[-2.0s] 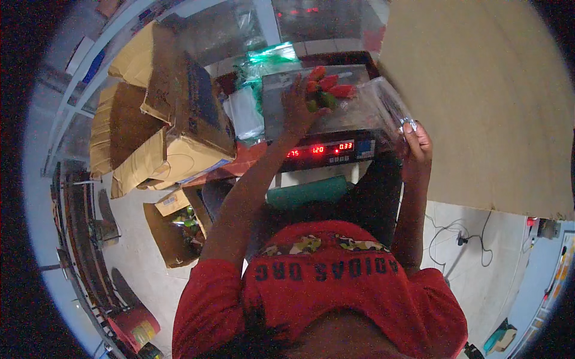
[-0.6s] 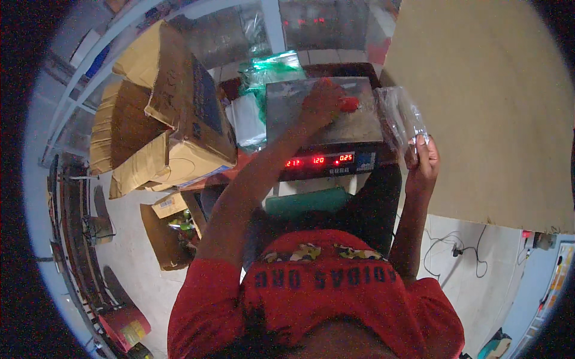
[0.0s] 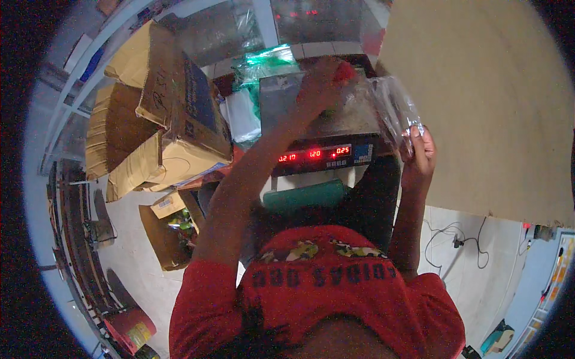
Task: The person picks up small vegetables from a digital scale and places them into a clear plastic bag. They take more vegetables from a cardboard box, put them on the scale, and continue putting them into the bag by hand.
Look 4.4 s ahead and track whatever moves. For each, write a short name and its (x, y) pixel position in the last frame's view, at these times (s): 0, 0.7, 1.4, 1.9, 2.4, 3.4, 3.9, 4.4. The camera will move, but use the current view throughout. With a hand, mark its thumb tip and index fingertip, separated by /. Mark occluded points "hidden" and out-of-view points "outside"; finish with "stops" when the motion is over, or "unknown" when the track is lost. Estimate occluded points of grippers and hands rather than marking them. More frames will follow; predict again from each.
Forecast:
clear plastic bag: (394, 109) (392, 109) (388, 110) (388, 108) (390, 111) (389, 106) (388, 108) (376, 110)
large red pepper: (343, 72) (295, 91) (96, 94) hidden hidden hidden hidden hidden
orange-red pepper with green stem: (309, 92) (309, 92) (309, 92) (309, 92) (309, 92) (306, 95) (253, 96) (76, 104)
left hand: (345, 86)/(340, 65) (303, 101)/(293, 82) (108, 88)/(99, 84) (237, 81)/(231, 64) (322, 77)/(319, 74) (304, 100)/(303, 85) (260, 105)/(261, 90) (82, 111)/(83, 97)
right hand: (418, 128)/(409, 134) (416, 128)/(412, 140) (414, 127)/(406, 131) (412, 125)/(404, 131) (412, 127)/(404, 133) (412, 126)/(404, 129) (410, 124)/(401, 128) (406, 122)/(398, 128)

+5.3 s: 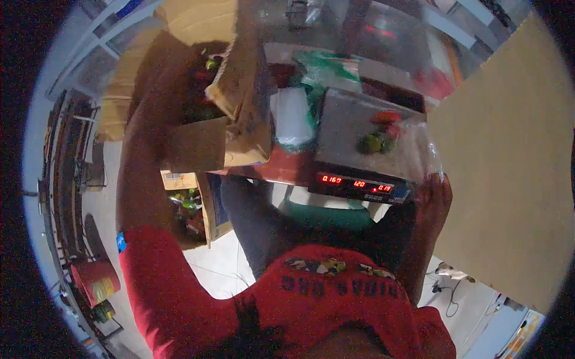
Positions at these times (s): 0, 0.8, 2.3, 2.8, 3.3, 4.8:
clear plastic bag: (419, 153) (437, 158) (371, 165) (331, 172) (344, 167) (365, 170)
bunch of red peppers: (389, 124) (389, 124) (389, 124) (389, 124) (390, 124) (400, 149)
light green pepper: hidden (121, 17) (365, 125) stops
left hand: (181, 74)/(180, 75) (116, 33)/(122, 30) (348, 147)/(350, 140) (311, 170)/(309, 159) (322, 173)/(319, 165) (349, 168)/(345, 158)
right hand: (438, 173)/(433, 179) (455, 180)/(446, 187) (380, 201)/(380, 191) (345, 199)/(342, 182) (396, 134)/(398, 114) (399, 162)/(408, 133)

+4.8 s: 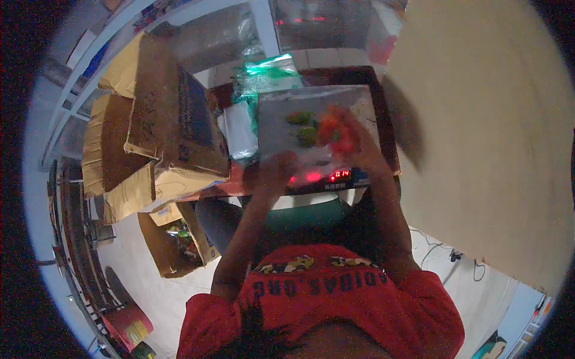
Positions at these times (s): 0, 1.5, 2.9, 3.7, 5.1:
clear plastic bag: (314, 163) (319, 160) (266, 152) (289, 143) (287, 138)
bunch of red peppers: (337, 134) (322, 163) (270, 160) (292, 157) (279, 161)
bunch of green peppers: (309, 136) (309, 136) (310, 136) (328, 143) (278, 147)
left hand: (295, 166)/(291, 156) (315, 193)/(297, 175) (238, 146)/(246, 143) (272, 123)/(280, 118) (253, 109)/(258, 107)
right hand: (337, 148)/(343, 112) (337, 163)/(320, 155) (315, 138)/(313, 121) (337, 142)/(328, 121) (318, 128)/(316, 116)

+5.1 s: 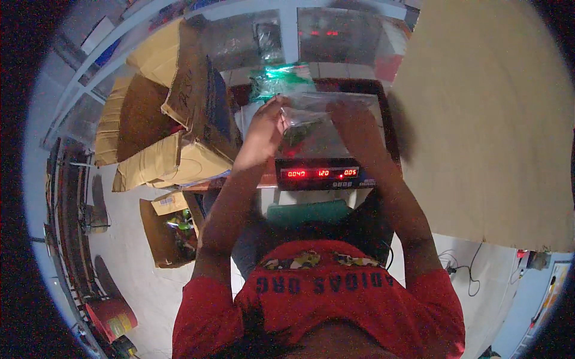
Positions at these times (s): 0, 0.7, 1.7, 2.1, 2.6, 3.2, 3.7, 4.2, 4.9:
clear plastic bag: (307, 128) (302, 123) (276, 111) (301, 111) (281, 114) (284, 96) (293, 122) (343, 114) (346, 142)
bunch of red peppers: (296, 151) (292, 154) (273, 142) (298, 137) (293, 138) (297, 132) (311, 164) (346, 148) (335, 172)
bunch of green peppers: (297, 136) (290, 138) (263, 130) (285, 127) (276, 133) (271, 131) (277, 162) (323, 151) (317, 160)
light green pepper: (314, 117) (314, 117) (310, 118) (356, 57) (274, 104) (281, 120) (287, 150) (327, 141) (320, 152)
left hand: (280, 100)/(283, 99) (279, 104)/(287, 92) (247, 79)/(252, 73) (274, 79)/(280, 84) (256, 77)/(258, 80) (249, 55)/(245, 63) (272, 60)/(276, 75) (357, 93)/(360, 89) (304, 93)/(312, 46)
right hand: (335, 122)/(333, 112) (311, 89)/(307, 82) (311, 126)/(309, 115) (350, 66)/(356, 47) (276, 110)/(273, 101) (302, 66)/(305, 50) (308, 80)/(315, 66) (379, 70)/(383, 49) (329, 150)/(326, 137)

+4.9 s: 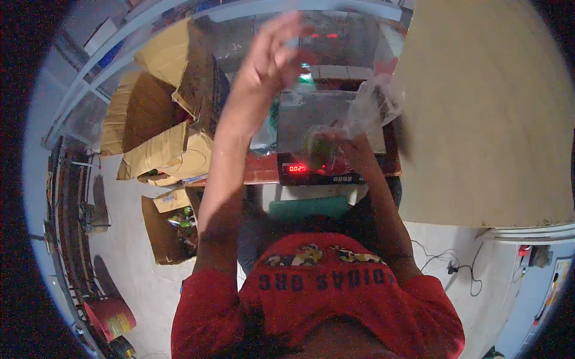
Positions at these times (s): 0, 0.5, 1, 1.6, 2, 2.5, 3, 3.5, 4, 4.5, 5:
clear plastic bag: (346, 135) (306, 168) (327, 150) (325, 157) (334, 153) (324, 158) (331, 154) (332, 157) (320, 180) (306, 176) (301, 174)
bunch of red peppers: (336, 163) (337, 173) (338, 183) (334, 193) (335, 185) (335, 196) (330, 191) (331, 193) (323, 185) (308, 180) (303, 173)
bunch of green peppers: (318, 152) (318, 171) (318, 191) hidden hidden hidden hidden hidden (306, 198) (292, 193) (289, 192)
left hand: (307, 78)/(315, 39) (321, 178)/(322, 162) (328, 169)/(333, 168) (328, 181)/(334, 182) (328, 168)/(331, 172) (325, 176)/(329, 174) (319, 176)/(328, 171) (319, 177)/(328, 171) (317, 178)/(322, 187) (305, 177)/(306, 182) (297, 182)/(298, 180)
right hand: (330, 142)/(327, 129) (318, 154)/(304, 136) (324, 135)/(320, 131) (314, 155)/(311, 154) (322, 128)/(319, 140) (315, 164)/(310, 160) (321, 141)/(321, 159) (327, 135)/(326, 151) (373, 118)/(368, 132) (337, 151)/(336, 131) (378, 140)/(376, 124)

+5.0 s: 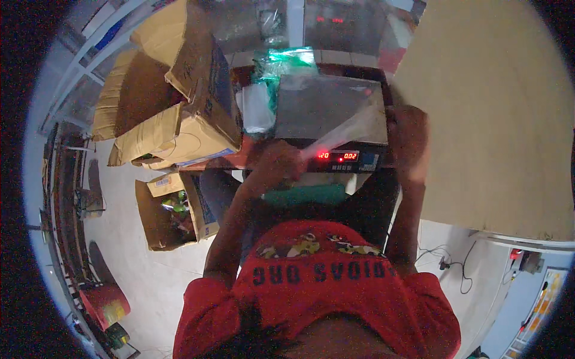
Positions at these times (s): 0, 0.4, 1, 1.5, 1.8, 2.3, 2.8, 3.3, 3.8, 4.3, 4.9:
clear plastic bag: (301, 162) (295, 168) (287, 165) (300, 147) (346, 169) (338, 117) (325, 123) (346, 151) (378, 143) (337, 158) (367, 157)
bunch of red peppers: (303, 161) (299, 155) (293, 147) (310, 130) (368, 155) (347, 100) (328, 105) (353, 145) (390, 124) (376, 151) (357, 185)
bunch of green peppers: (287, 181) (284, 180) (281, 179) (289, 162) (335, 180) (337, 125) (323, 138) (340, 165) (377, 147) (335, 159) (369, 149)
light green pepper: hidden hidden hidden hidden (331, 169) (329, 116) (342, 124) (356, 133) (371, 142) (364, 146) (354, 151)
left hand: (296, 169)/(297, 167) (301, 172)/(299, 167) (292, 167)/(295, 157) (294, 154)/(303, 139) (338, 150)/(339, 134) (325, 94)/(323, 90) (316, 114)/(317, 109) (340, 151)/(341, 146) (371, 120)/(374, 112) (329, 138)/(329, 131) (348, 126)/(348, 119)
right hand: (385, 131)/(383, 114) (317, 168)/(312, 158) (328, 177)/(326, 175) (385, 154)/(381, 155) (382, 123)/(377, 118) (329, 143)/(315, 143) (350, 144)/(350, 142) (375, 123)/(372, 120) (352, 131)/(341, 131) (356, 150)/(355, 144) (358, 113)/(334, 112)

